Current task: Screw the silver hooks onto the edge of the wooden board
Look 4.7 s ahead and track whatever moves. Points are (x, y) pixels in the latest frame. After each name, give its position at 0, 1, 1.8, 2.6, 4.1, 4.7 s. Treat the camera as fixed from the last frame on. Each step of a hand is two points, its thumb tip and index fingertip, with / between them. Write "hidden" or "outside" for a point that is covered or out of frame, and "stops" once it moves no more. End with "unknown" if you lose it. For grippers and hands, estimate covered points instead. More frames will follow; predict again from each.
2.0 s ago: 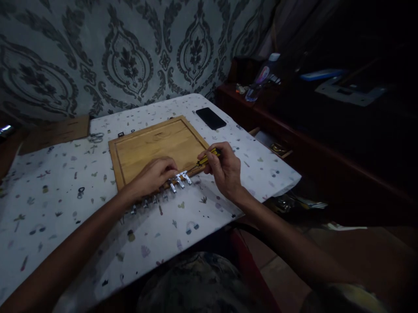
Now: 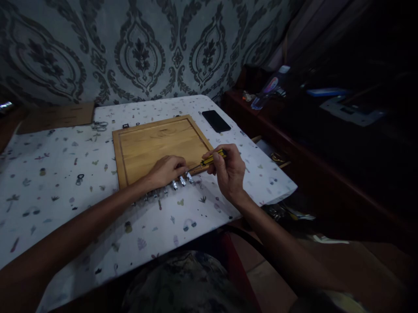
left hand: (187, 169)/(182, 174) (185, 184)/(187, 176) (181, 181)/(181, 170) (82, 162)/(88, 158) unknown

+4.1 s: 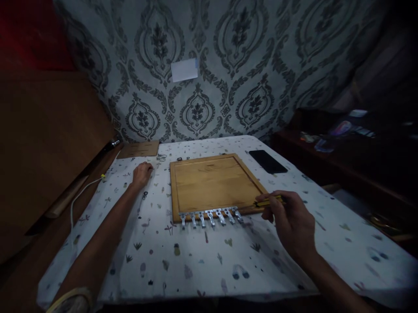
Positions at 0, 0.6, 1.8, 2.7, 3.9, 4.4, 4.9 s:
yellow-handled screwdriver: (262, 203) (268, 205) (269, 205) (269, 207) (267, 205) (269, 206) (272, 207)
right hand: (271, 197)/(269, 198) (274, 198)/(271, 199) (278, 200)/(274, 201) (278, 201)/(274, 202) (278, 199)/(274, 200) (278, 200)/(274, 201) (281, 202)/(276, 202)

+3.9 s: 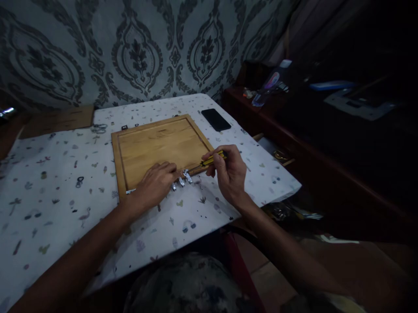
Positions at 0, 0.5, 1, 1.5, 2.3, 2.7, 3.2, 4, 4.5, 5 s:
yellow-handled screwdriver: (207, 162) (209, 162) (211, 162) (210, 161) (213, 165) (210, 165) (208, 165) (203, 157) (199, 155) (196, 156)
left hand: (174, 176)/(182, 177) (177, 178)/(183, 176) (191, 185)/(183, 176) stops
right hand: (215, 154)/(214, 155) (216, 155)/(214, 156) (218, 156)/(215, 157) (217, 155)/(215, 156) (222, 158)/(219, 158) (216, 159)/(214, 158) (213, 160)/(211, 158) (209, 146)/(210, 146) (200, 147)/(207, 142) (197, 146)/(203, 141)

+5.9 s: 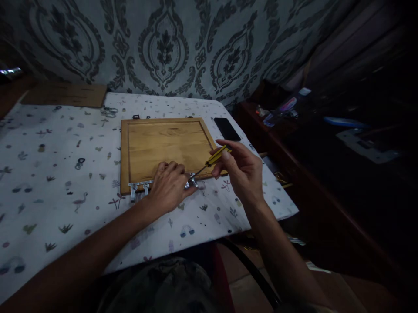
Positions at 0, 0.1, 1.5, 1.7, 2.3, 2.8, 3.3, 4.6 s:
right hand: (220, 151)/(218, 145) (217, 151)/(221, 149) (224, 146)/(228, 148) (222, 147)/(225, 148) (215, 148)/(220, 147) (217, 149)/(217, 147) (216, 151)/(216, 148) (217, 151)/(213, 145)

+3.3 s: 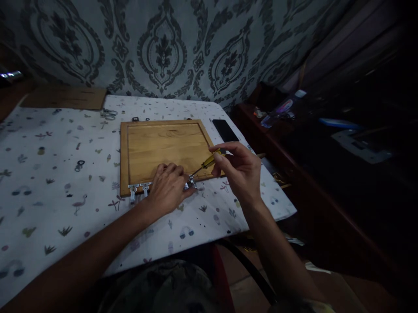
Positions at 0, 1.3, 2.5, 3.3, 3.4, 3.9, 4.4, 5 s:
right hand: (213, 152)/(214, 149) (215, 153)/(211, 147) (210, 154)/(214, 153) (224, 153)/(224, 152) (223, 153)/(223, 152) (217, 154)/(218, 153) (211, 158)/(213, 156) (212, 159)/(212, 150)

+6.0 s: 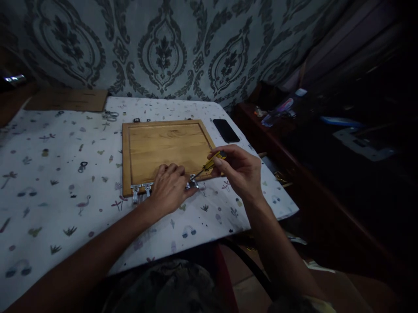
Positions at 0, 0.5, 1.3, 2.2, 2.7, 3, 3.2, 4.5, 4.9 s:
right hand: (211, 157)/(211, 153) (220, 152)/(220, 149) (206, 158)/(218, 157) (210, 157)/(210, 149) (217, 153)/(222, 151) (218, 154)/(223, 153) (214, 155)/(220, 154) (216, 156)/(228, 158) (213, 155)/(225, 158)

